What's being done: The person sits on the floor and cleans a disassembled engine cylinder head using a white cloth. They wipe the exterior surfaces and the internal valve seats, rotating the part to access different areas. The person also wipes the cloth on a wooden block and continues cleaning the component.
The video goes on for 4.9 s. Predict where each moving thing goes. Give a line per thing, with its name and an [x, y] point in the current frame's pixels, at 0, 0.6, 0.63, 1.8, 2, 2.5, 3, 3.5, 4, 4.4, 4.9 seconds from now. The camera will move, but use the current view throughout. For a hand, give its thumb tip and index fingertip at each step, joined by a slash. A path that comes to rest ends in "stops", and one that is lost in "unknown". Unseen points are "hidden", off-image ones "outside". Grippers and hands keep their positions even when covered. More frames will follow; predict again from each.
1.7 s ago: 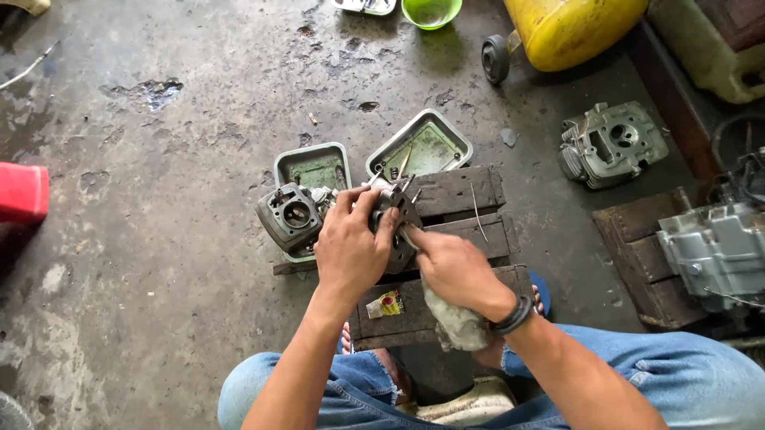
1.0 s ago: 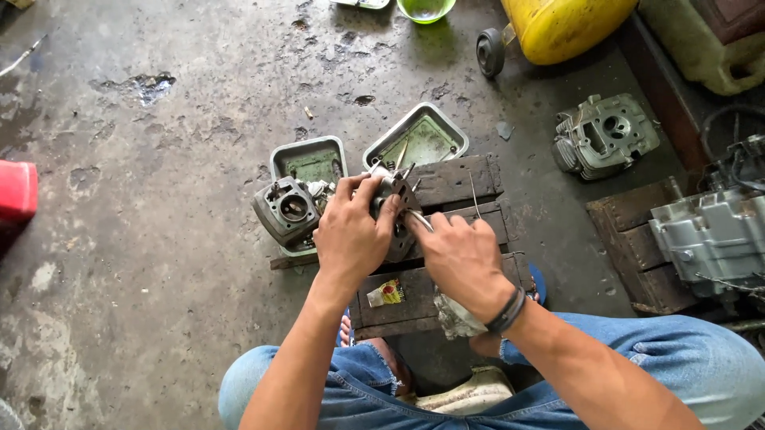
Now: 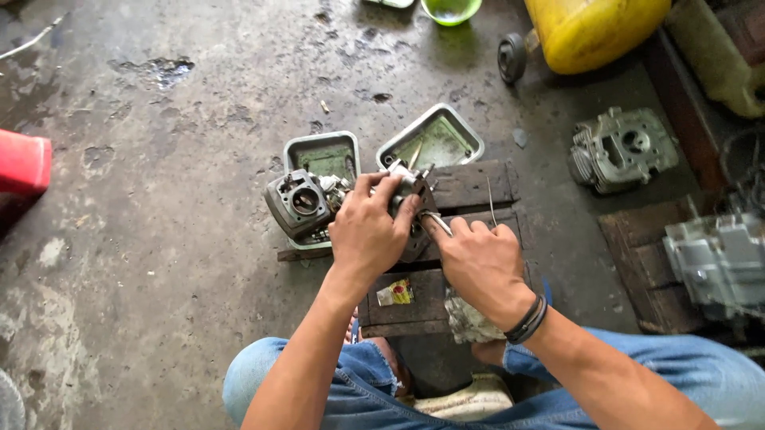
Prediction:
metal cylinder head with studs: [408, 211] [406, 207] [407, 205] [412, 211] [404, 207] [416, 233] [435, 261] [434, 257] [416, 240] [394, 215] [406, 212]
stained white cloth: [466, 318] [465, 314] [464, 312] [477, 285] [477, 286] [478, 242] [518, 241] [515, 234] [487, 216] [432, 231] [475, 303]
left hand: [415, 194]/[402, 177] [416, 195]/[403, 178] [416, 195]/[402, 177] [412, 201]/[396, 167] [399, 212]/[377, 173] [393, 244]/[375, 207] [405, 295]/[386, 243] [396, 269]/[385, 230] [400, 245]/[376, 200] [373, 199]/[356, 178] [398, 194]/[373, 169]
right hand: [449, 238]/[432, 220] [439, 231]/[432, 219] [439, 232]/[433, 221] [477, 256]/[470, 221] [472, 257]/[469, 225] [468, 248]/[487, 203] [506, 276]/[542, 217] [490, 271]/[547, 204] [459, 248]/[511, 173] [422, 240]/[428, 230] [446, 213]/[439, 195]

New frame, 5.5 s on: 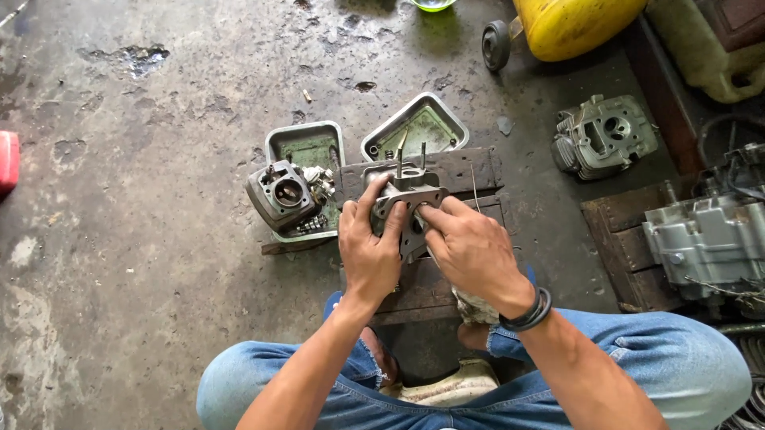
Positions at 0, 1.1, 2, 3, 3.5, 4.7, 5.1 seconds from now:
metal cylinder head with studs: [408, 210] [415, 212] [417, 214] [415, 212] [420, 205] [429, 206] [431, 205]
stained white cloth: [472, 306] [444, 289] [437, 294] [438, 299] [457, 279] [482, 284] [482, 292]
left hand: [402, 209]/[388, 179] [415, 218]/[399, 186] [417, 218]/[403, 186] [417, 217]/[401, 187] [421, 205]/[406, 177] [445, 190]/[431, 164] [443, 191]/[431, 164]
right hand: [427, 230]/[418, 220] [432, 247]/[424, 217] [433, 244]/[418, 214] [427, 248]/[409, 215] [441, 239]/[422, 213] [469, 228]/[468, 225] [463, 237]/[449, 215]

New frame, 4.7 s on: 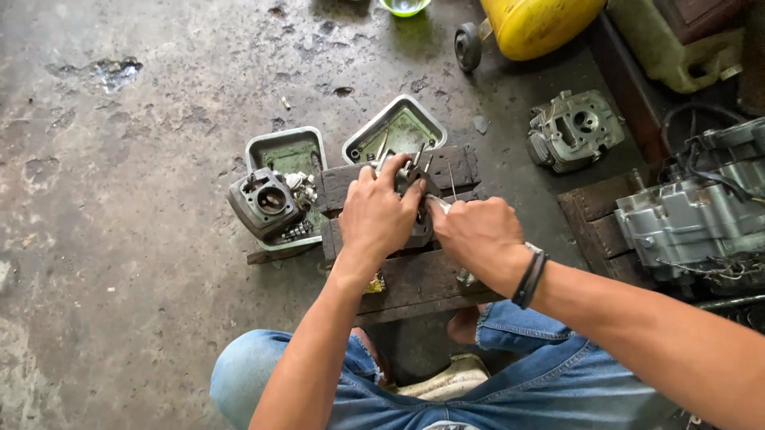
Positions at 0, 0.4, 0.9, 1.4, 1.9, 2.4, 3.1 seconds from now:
stained white cloth: [464, 272] [464, 280] [459, 279] [454, 277] [433, 267] [429, 281] [415, 271]
right hand: [448, 218]/[447, 216] [443, 228]/[428, 207] [440, 232]/[424, 211] [441, 240]/[415, 201] [433, 241]/[413, 206] [429, 234]/[426, 226] [438, 232]/[434, 251]

